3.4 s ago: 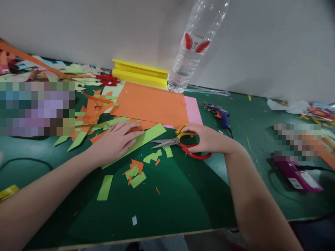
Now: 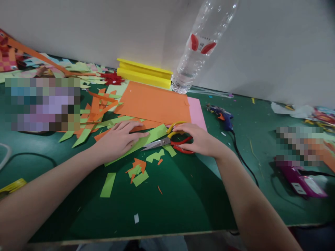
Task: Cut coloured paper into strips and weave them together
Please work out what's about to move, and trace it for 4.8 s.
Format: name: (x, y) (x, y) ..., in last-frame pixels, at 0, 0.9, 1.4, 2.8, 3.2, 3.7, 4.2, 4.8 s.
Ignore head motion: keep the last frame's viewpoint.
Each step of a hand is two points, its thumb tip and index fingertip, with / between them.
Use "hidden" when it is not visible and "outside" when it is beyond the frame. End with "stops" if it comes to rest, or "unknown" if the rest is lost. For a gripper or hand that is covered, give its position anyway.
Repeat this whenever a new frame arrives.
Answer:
red and yellow handled scissors: (171, 141) (168, 141) (167, 143) (166, 146) (170, 143) (164, 147) (170, 143) (168, 144)
right hand: (179, 145)/(171, 133) (176, 146)/(169, 135) (175, 147)/(168, 137) (176, 151)/(168, 141) (179, 149)/(172, 138) (174, 152)/(167, 142) (180, 147)/(173, 136) (178, 149)/(171, 139)

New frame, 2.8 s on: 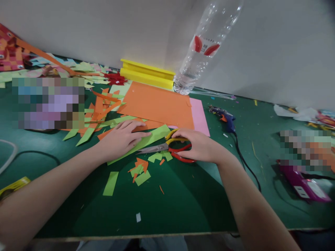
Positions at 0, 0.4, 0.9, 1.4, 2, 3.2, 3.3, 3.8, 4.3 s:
red and yellow handled scissors: (169, 146) (172, 144) (166, 147) (172, 143) (170, 145) (161, 147) (159, 148) (159, 145) (161, 145)
right hand: (178, 152)/(170, 142) (181, 150)/(174, 138) (176, 153)/(169, 142) (182, 148)/(175, 137) (180, 150)/(173, 139) (168, 156)/(161, 142) (167, 156)/(161, 142) (167, 150)/(160, 138) (171, 148)/(162, 138)

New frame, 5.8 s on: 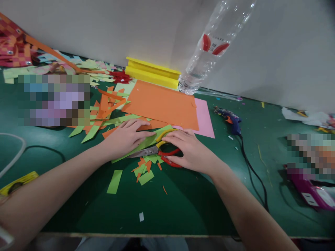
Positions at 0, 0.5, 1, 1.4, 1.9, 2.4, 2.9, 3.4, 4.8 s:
red and yellow handled scissors: (159, 149) (159, 150) (157, 152) (154, 155) (150, 158) (149, 163) (179, 127) (190, 119) (193, 120)
long green paper strip: (147, 142) (147, 142) (147, 142) (147, 142) (147, 142) (147, 142) (147, 142) (147, 139) (148, 135)
left hand: (144, 136)/(153, 134) (144, 136)/(154, 134) (146, 137)/(154, 134) (146, 137)/(154, 134) (146, 137)/(154, 135) (146, 138)/(154, 134) (143, 134)/(148, 129) (146, 146)/(149, 133) (140, 133)/(142, 130)
right hand: (167, 156)/(161, 143) (167, 156)/(161, 143) (164, 159)/(159, 145) (162, 162)/(157, 147) (159, 165)/(154, 151) (160, 169)/(153, 155) (185, 134)/(184, 123) (195, 125)/(197, 114) (175, 137)/(173, 132)

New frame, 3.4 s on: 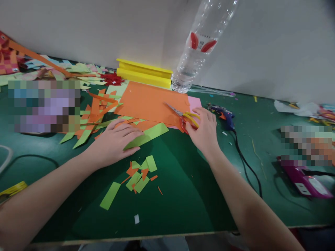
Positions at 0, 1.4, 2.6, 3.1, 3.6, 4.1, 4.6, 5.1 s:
left hand: (140, 147)/(143, 134) (133, 134)/(136, 131) (133, 139)/(136, 143) (132, 138)/(135, 144) (134, 139)/(143, 133) (141, 146)/(149, 132) (139, 146)/(142, 138) (133, 139)/(136, 139)
right hand: (188, 123)/(190, 112) (168, 136)/(167, 132) (172, 137)/(171, 143) (171, 137)/(171, 144) (172, 135)/(169, 138) (165, 140)/(161, 140) (163, 143)/(160, 141) (158, 158)/(158, 137)

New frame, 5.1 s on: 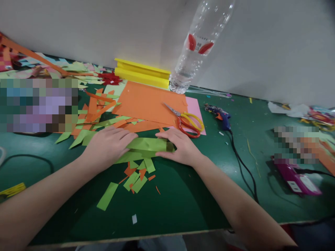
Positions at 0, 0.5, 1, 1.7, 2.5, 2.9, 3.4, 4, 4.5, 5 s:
long green paper strip: (135, 144) (134, 142) (136, 142) (134, 137) (137, 140) (135, 139) (138, 141) (139, 138) stops
left hand: (131, 139)/(134, 139) (139, 145)/(131, 140) (137, 142)/(131, 143) (135, 137)/(135, 137) (137, 139)/(137, 140) stops
right hand: (156, 157)/(156, 137) (159, 144)/(158, 138) (162, 142)/(158, 136) (141, 138)/(143, 127) (144, 140)/(142, 140) (144, 141)/(143, 139) (144, 140)/(144, 142) (143, 141)/(145, 140) (145, 138)/(145, 142) (146, 136)/(149, 140)

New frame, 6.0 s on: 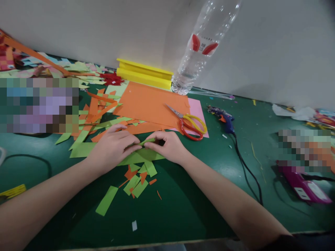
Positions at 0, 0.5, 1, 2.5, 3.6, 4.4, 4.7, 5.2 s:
long green paper strip: (142, 143) (142, 143) (143, 143) (144, 144) (141, 138) (142, 133) stops
left hand: (141, 145)/(137, 147) (141, 145)/(136, 148) (141, 145)/(138, 148) (141, 146)/(138, 150) (139, 141)/(135, 142) (137, 138)/(133, 140) (138, 139)/(133, 141) (138, 137)/(134, 136)
right hand: (144, 145)/(144, 146) (144, 145)/(145, 146) (144, 147)/(147, 149) (143, 148)/(146, 148) (149, 138)/(152, 141) (158, 125)/(160, 130) (165, 119)/(168, 126) (171, 116)/(173, 126)

